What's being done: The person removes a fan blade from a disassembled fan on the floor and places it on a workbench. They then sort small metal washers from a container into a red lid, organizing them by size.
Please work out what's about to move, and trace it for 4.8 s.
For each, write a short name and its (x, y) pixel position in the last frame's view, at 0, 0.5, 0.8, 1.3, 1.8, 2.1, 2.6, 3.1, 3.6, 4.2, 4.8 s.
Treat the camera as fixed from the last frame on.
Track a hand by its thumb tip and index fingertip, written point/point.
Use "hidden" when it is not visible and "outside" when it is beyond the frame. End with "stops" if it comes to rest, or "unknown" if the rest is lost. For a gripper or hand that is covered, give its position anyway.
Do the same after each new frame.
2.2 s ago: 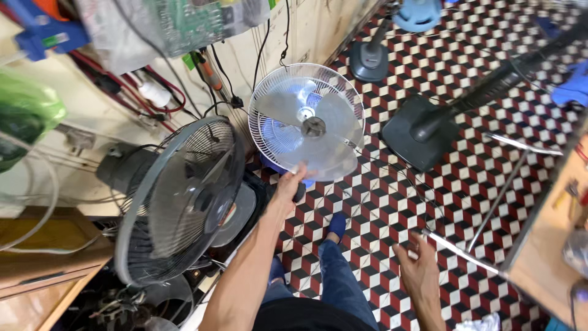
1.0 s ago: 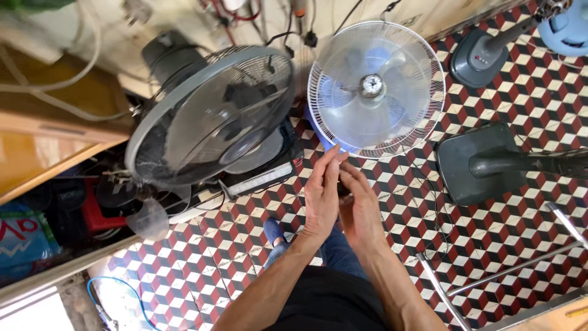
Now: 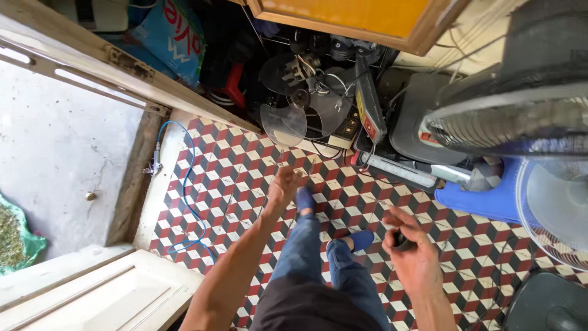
translucent three-blade fan propeller: (300, 98) (302, 92) (300, 92) (299, 96) (274, 113) (263, 157) (332, 206) (538, 321) outside outside outside
black fan blade locking knob: (401, 241) (343, 283) (341, 284) (330, 172) (328, 78) (329, 86) (438, 248) outside outside outside hidden
left hand: (300, 175)/(291, 169) (316, 104)/(292, 98) (310, 107)/(288, 103) (310, 111)/(285, 103) (286, 132)/(263, 119) (273, 176)/(255, 159) (332, 229)/(315, 198) outside/(494, 284) outside outside outside
right hand: (407, 230)/(392, 212) (348, 261)/(336, 249) (349, 264)/(336, 253) (331, 151)/(324, 163) (334, 55)/(331, 64) (330, 62)/(331, 65) (448, 237)/(442, 237) outside outside outside outside

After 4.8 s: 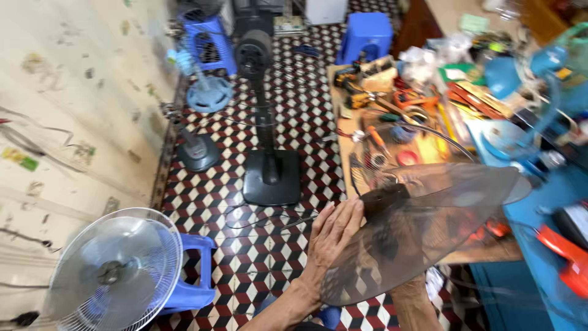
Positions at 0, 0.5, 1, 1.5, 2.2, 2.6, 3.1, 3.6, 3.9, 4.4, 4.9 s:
translucent three-blade fan propeller: (390, 207) (362, 164) (342, 150) (385, 144) (343, 121) (324, 136) (324, 136) (303, 144) (308, 164) (300, 137) (303, 138)
left hand: (359, 230)/(360, 201) (235, 174)/(234, 160) (282, 108)/(287, 94) (352, 103)/(359, 87) (296, 60)/(314, 90) (291, 111)/(297, 126) (292, 115)/(299, 128) (292, 104)/(297, 120) (288, 106)/(309, 110) (275, 127)/(310, 108) (283, 129)/(312, 93)
right hand: (374, 236)/(390, 211) (380, 168)/(361, 158) (350, 159)/(347, 143) (409, 150)/(388, 133) (329, 117)/(364, 123) (304, 121)/(336, 125) (301, 121)/(335, 121) (293, 152)/(323, 168) (310, 173)/(309, 170) (311, 164)/(315, 153) (316, 165)/(322, 154)

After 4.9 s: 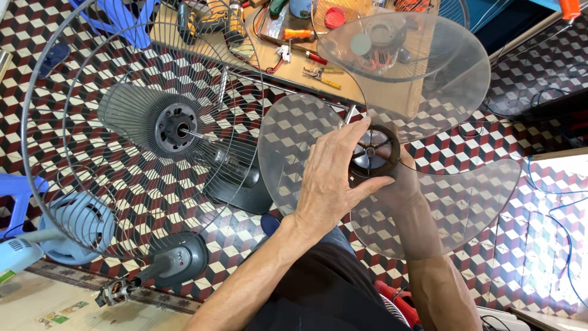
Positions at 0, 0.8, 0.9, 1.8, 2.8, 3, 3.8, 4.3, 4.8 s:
translucent three-blade fan propeller: (372, 151) (348, 163) (349, 162) (353, 156) (366, 157) (371, 153) (493, 110) outside (413, 3)
round wire front fan grille: (390, 32) (390, 32) (390, 32) (390, 32) (390, 32) (390, 32) (390, 32) (390, 32) outside
left hand: (389, 183)/(365, 120) (349, 197)/(317, 156) (307, 181)/(293, 155) (222, 165)/(226, 157) (227, 161)/(229, 153) (228, 157)/(230, 150) (206, 149)/(207, 145) (283, 126)/(282, 126) (369, 32)/(354, 39)
right hand: (386, 141)/(367, 128) (366, 155)/(346, 149) (329, 183)/(332, 169) (342, 175)/(341, 156) (382, 155)/(358, 147) (398, 148)/(372, 147) (525, 108)/(512, 109) outside outside

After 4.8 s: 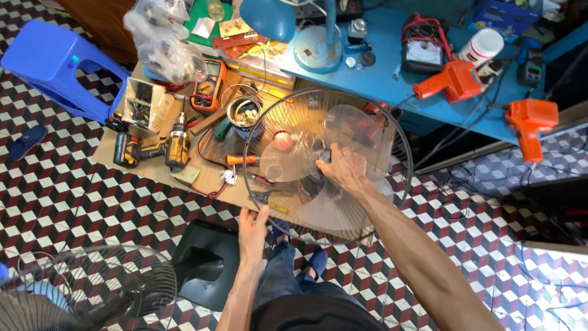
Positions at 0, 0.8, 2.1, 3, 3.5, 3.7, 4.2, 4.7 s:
translucent three-blade fan propeller: (326, 164) (322, 161) outside outside outside outside outside outside
black fan blade locking knob: hidden hidden (467, 229) (442, 193) (447, 162) hidden hidden hidden
round wire front fan grille: (328, 165) (314, 181) outside outside outside outside outside (467, 3)
white plastic jar with red label: (481, 48) (481, 48) (481, 48) (481, 48) (481, 48) (481, 48) (475, 45) (532, 56)
left hand: (265, 209)/(260, 202) (266, 221)/(255, 202) (400, 51)/(398, 53) (446, 19)/(420, 34) (415, 52)/(406, 56) (422, 85)/(425, 95) (495, 26)/(486, 17) (514, 22)/(509, 6)
right hand: (319, 162)/(334, 149) (402, 192)/(396, 200) (490, 191)/(468, 194) (449, 165)/(431, 168) (462, 134)/(441, 140) (502, 85)/(492, 85) (487, 52)/(488, 49) (538, 61)/(548, 60)

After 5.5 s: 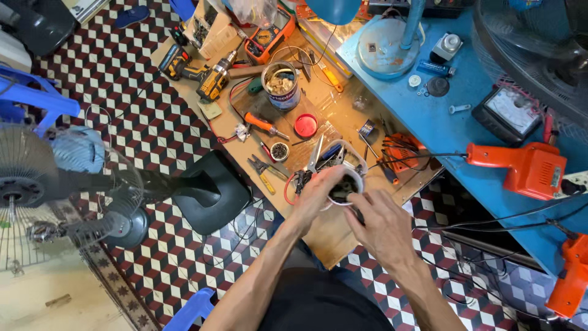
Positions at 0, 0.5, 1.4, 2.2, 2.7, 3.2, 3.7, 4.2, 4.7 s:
black fan blade locking knob: (356, 215) (335, 106) (321, 108) stops
white plastic jar with red label: (343, 187) (275, 93) (321, 124) (335, 124) (302, 112) (298, 120) (309, 134) (306, 138) (305, 139)
clear plastic bag of parts: (253, 11) (253, 11) (253, 11) (253, 11) (253, 11) outside outside outside outside
left hand: (337, 171)/(346, 173) (263, 84)/(282, 94) (297, 114)/(306, 121) (284, 118)/(293, 124) (279, 86)/(293, 92) outside/(212, 12) (239, 8)/outside outside outside
right hand: (347, 209)/(351, 193) (324, 100)/(336, 94) (348, 125)/(331, 126) (365, 127)/(343, 128) (332, 110)/(310, 112) (332, 121)/(317, 123) (342, 134)/(321, 135) (342, 134)/(326, 134) (340, 136)/(327, 135)

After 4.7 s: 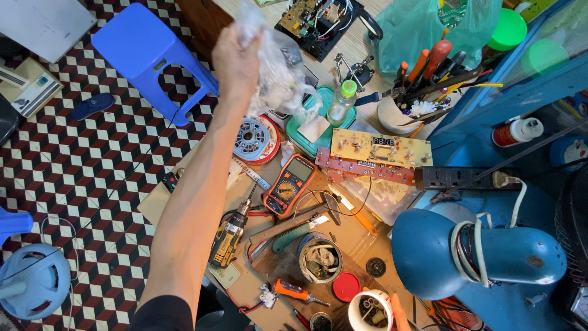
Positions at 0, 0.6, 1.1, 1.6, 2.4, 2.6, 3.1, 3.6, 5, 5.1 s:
white plastic jar with red label: (370, 312) (386, 327) (427, 330) outside (428, 314) (427, 310) stops
clear plastic bag of parts: (274, 74) (288, 85) (308, 91) (308, 91) hidden hidden hidden hidden hidden hidden
handful of small metal bushings: hidden hidden hidden hidden (385, 289) (391, 286) (393, 287) stops
left hand: (261, 29)/(249, 22) (310, 102)/(305, 77) (330, 215)/(334, 215) (407, 283)/(428, 292) (376, 257)/(396, 263) (374, 254)/(396, 253) (378, 258)/(399, 248) (383, 258)/(406, 249) (386, 256)/(408, 260) (385, 256)/(407, 261)
right hand: (402, 292)/(382, 282) (417, 313)/(395, 296) outside/(431, 312) outside/(464, 328) (449, 318)/(448, 303) (458, 318)/(446, 304) (458, 316)/(441, 301) (464, 319)/(446, 301) (460, 319)/(448, 305) (463, 321)/(448, 306)

